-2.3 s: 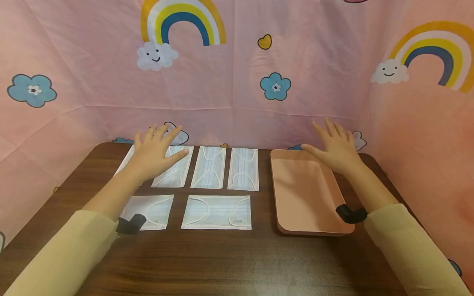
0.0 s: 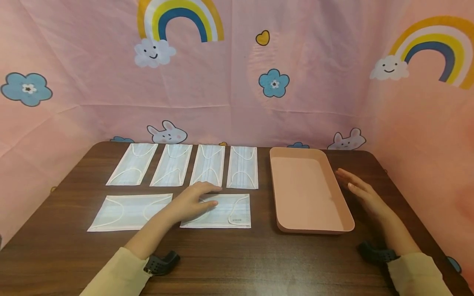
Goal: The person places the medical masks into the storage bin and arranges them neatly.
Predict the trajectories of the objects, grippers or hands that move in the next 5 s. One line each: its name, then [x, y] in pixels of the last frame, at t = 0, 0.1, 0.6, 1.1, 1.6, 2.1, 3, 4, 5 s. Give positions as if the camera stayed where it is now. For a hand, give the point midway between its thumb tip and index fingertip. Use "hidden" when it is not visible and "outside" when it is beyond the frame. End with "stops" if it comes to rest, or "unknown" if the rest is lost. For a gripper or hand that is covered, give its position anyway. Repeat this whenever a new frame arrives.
light blue medical mask: [216, 211] [216, 211] [216, 211] [217, 211] [217, 212] [217, 209] [223, 197] [251, 169] [288, 168]
left hand: [213, 196] [213, 197] [215, 200] [216, 201] [217, 200] [215, 198] [218, 186] [242, 157] [275, 157]

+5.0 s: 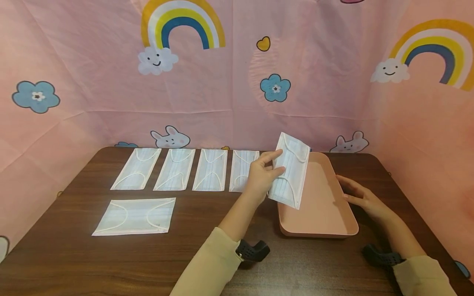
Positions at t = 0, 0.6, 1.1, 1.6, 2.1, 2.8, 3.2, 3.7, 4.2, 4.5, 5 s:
light blue medical mask: [290, 171] [300, 177] [301, 183] [302, 186] [310, 191] [318, 197] stops
left hand: [277, 160] [289, 168] [292, 174] [295, 177] [299, 184] [303, 194] [302, 197] [302, 197] [308, 191] [307, 180] [295, 168]

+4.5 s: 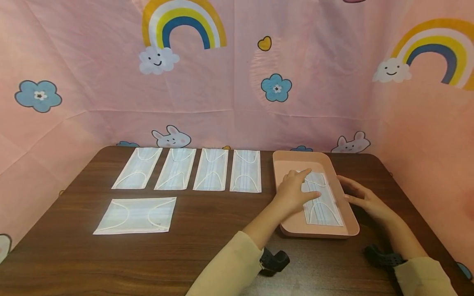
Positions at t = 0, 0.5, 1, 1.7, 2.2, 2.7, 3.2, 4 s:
left hand: [308, 181] [296, 168] [276, 167] [244, 172] [214, 179] [188, 182] [165, 188] [144, 197]

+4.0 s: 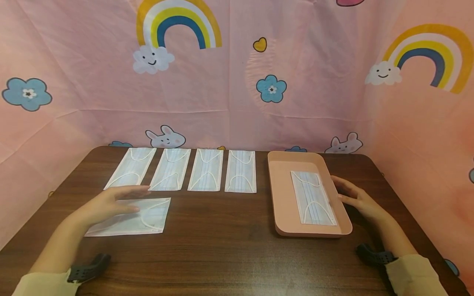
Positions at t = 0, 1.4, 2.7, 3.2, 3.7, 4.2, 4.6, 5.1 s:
light blue medical mask: [129, 216] [128, 219] [138, 222] [151, 216] [167, 203] [184, 201] [202, 206] [223, 199]
left hand: [138, 197] [132, 207] [141, 208] [149, 199] [159, 190] [175, 190] [191, 193] [211, 189]

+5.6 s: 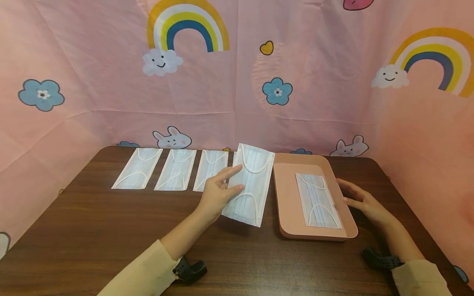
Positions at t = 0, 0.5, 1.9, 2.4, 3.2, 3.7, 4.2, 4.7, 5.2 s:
light blue medical mask: [248, 185] [269, 182] [314, 192] [317, 196] [322, 200] stops
left hand: [235, 177] [256, 173] [304, 183] [307, 188] [310, 194] [307, 198] [308, 201] [309, 201] [309, 196]

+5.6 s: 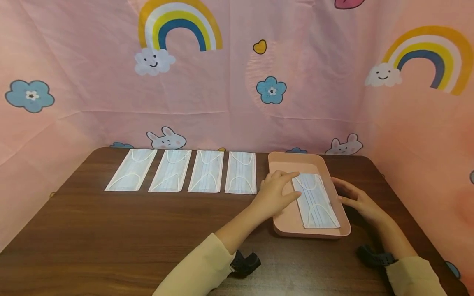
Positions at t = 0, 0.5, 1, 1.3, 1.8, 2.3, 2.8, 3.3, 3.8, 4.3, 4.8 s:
left hand: [293, 182] [265, 170] [219, 159] [186, 152] [125, 154] [100, 167] [99, 171] [107, 169] [114, 172] [111, 175] [109, 176]

